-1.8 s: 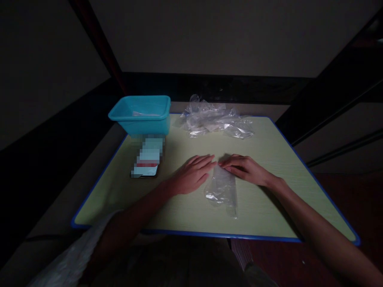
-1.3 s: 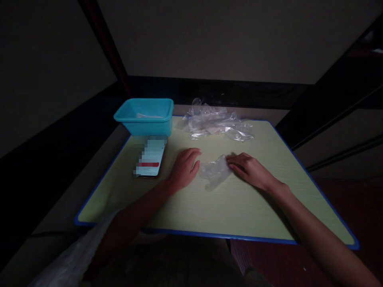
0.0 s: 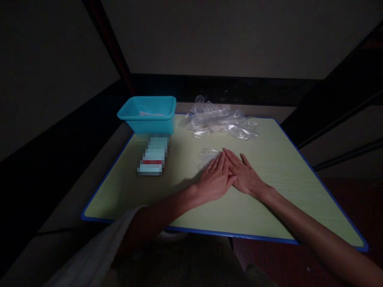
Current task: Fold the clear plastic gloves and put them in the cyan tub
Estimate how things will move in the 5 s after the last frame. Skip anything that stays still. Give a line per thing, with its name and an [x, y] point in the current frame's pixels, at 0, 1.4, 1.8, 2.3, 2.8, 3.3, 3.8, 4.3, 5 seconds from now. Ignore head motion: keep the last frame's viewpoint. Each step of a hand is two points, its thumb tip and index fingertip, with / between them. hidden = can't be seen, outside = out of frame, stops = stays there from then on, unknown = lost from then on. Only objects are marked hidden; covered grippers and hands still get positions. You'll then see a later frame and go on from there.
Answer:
clear plastic glove: [215, 161] [218, 160] [219, 160] [214, 160] [213, 159] [213, 159] [215, 158] [222, 165] [222, 169]
left hand: [236, 177]/[227, 157] [214, 178]/[224, 163] [205, 168]/[215, 156] [196, 160]/[205, 149] [200, 166]/[212, 157] [207, 175]/[210, 167] [208, 168]/[208, 172] [214, 168]/[218, 168] [214, 167]/[213, 169]
right hand: [225, 171]/[218, 155] [236, 159]/[229, 145] [241, 158]/[232, 148] [228, 172]/[224, 171] [228, 172]/[227, 175] [226, 170]/[226, 174] [225, 176]/[223, 171] [228, 169]/[223, 168] [225, 166]/[223, 164]

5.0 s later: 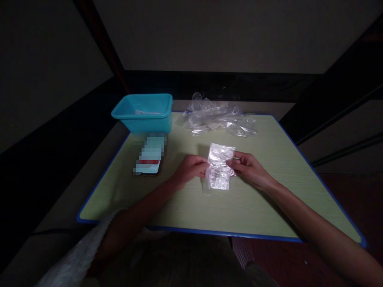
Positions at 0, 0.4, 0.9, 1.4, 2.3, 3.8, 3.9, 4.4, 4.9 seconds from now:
clear plastic glove: [220, 167] [219, 166] [219, 166] [219, 172] [216, 166] [220, 167] [220, 165] [222, 165] [214, 160]
left hand: [212, 166]/[211, 168] [210, 165]/[211, 167] [210, 164]/[210, 165] [208, 163]/[213, 164] [210, 158]/[209, 157] [215, 163]/[218, 162] [216, 162]/[218, 161] [219, 165]/[219, 160] [211, 157]/[207, 150]
right hand: [223, 165]/[221, 163] [221, 168]/[224, 167] [222, 169]/[225, 167] [228, 167]/[223, 167] [231, 163]/[220, 163] [227, 158]/[225, 155] [227, 158]/[224, 154] [227, 158]/[225, 153] [218, 155]/[219, 147]

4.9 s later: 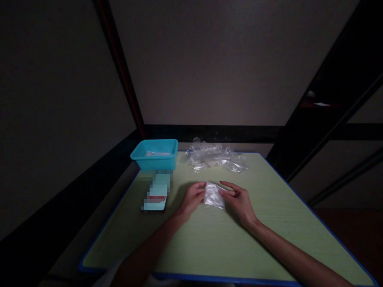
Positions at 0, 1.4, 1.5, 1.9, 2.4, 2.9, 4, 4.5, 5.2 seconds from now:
clear plastic glove: [215, 195] [218, 197] [219, 199] [217, 198] [215, 192] [214, 192] [206, 183] [208, 183] [216, 190]
left hand: [212, 192]/[208, 186] [210, 198]/[208, 182] [211, 201]/[211, 191] [210, 199]/[214, 191] [207, 194]/[209, 183] [208, 194]/[209, 183] [205, 187]/[200, 176] [205, 188]/[200, 177] [209, 190]/[204, 181]
right hand: [218, 190]/[218, 183] [220, 186]/[216, 178] [219, 187]/[215, 179] [218, 189]/[215, 181] [224, 181]/[220, 175] [222, 184]/[225, 187] [213, 202]/[215, 175] [206, 211]/[207, 184] [212, 194]/[210, 182]

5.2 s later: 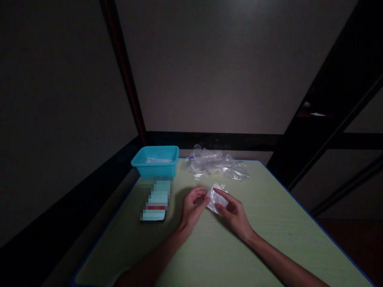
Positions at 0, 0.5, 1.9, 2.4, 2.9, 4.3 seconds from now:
clear plastic glove: [217, 199] [212, 209] [210, 219] [210, 219] [211, 219] [214, 219]
left hand: [211, 199]/[205, 189] [211, 196]/[208, 199] [216, 203]/[213, 207] [217, 204]/[216, 207] [217, 200]/[215, 208] [217, 200]/[220, 206]
right hand: [214, 204]/[211, 190] [211, 214]/[203, 209] [210, 221]/[200, 218] [210, 222]/[199, 218] [210, 221]/[200, 218] [210, 219]/[201, 214]

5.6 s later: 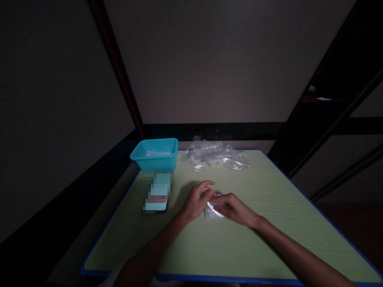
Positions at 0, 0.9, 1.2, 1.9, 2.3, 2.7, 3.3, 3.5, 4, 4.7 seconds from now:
clear plastic glove: [215, 206] [215, 200] [213, 195] [213, 198] [213, 197] [214, 196] [222, 189] [234, 182] [216, 165] [202, 180]
cyan plastic tub: [156, 154] [156, 154] [156, 154] [156, 154] [156, 154] [156, 153] [169, 152] [184, 158] [205, 170] [204, 169]
left hand: [214, 192]/[216, 185] [210, 189]/[208, 191] [206, 184]/[205, 188] [167, 165]/[165, 163] [155, 164]/[154, 162] [155, 162]/[153, 160] [168, 160]/[164, 163] [176, 166]/[173, 165] [188, 174]/[189, 171] [189, 173]/[190, 170]
right hand: [212, 208]/[204, 207] [213, 202]/[205, 195] [215, 198]/[208, 190] [213, 200]/[208, 194] [213, 199]/[208, 195] [215, 197]/[210, 193] [223, 191]/[219, 186] [235, 183]/[230, 177] [221, 165]/[211, 161] [209, 182]/[196, 178]

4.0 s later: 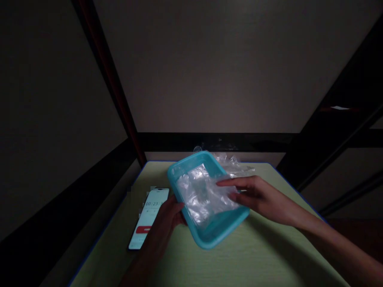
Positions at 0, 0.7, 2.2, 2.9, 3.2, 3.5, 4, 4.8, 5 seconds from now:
clear plastic glove: [223, 195] [203, 207] [201, 207] [200, 208] [201, 207] [201, 207] [199, 205] [192, 193] [186, 181]
cyan plastic tub: [208, 199] [207, 197] [207, 199] [208, 200] [208, 200] [209, 200] [206, 198] [191, 183] [179, 172]
left hand: [186, 202]/[188, 196] [187, 202]/[189, 195] [187, 202]/[189, 195] [189, 202]/[191, 199] [189, 202]/[192, 196] [190, 204]/[193, 198] [190, 203]/[192, 198] [182, 194]/[180, 190] [174, 186]/[170, 181]
right hand: [229, 197]/[215, 188] [213, 211]/[196, 204] [204, 206]/[196, 195] [201, 223]/[197, 213] [200, 227]/[188, 199] [200, 227]/[187, 197] [203, 224]/[189, 201] [209, 183]/[205, 182] [210, 187]/[208, 189]

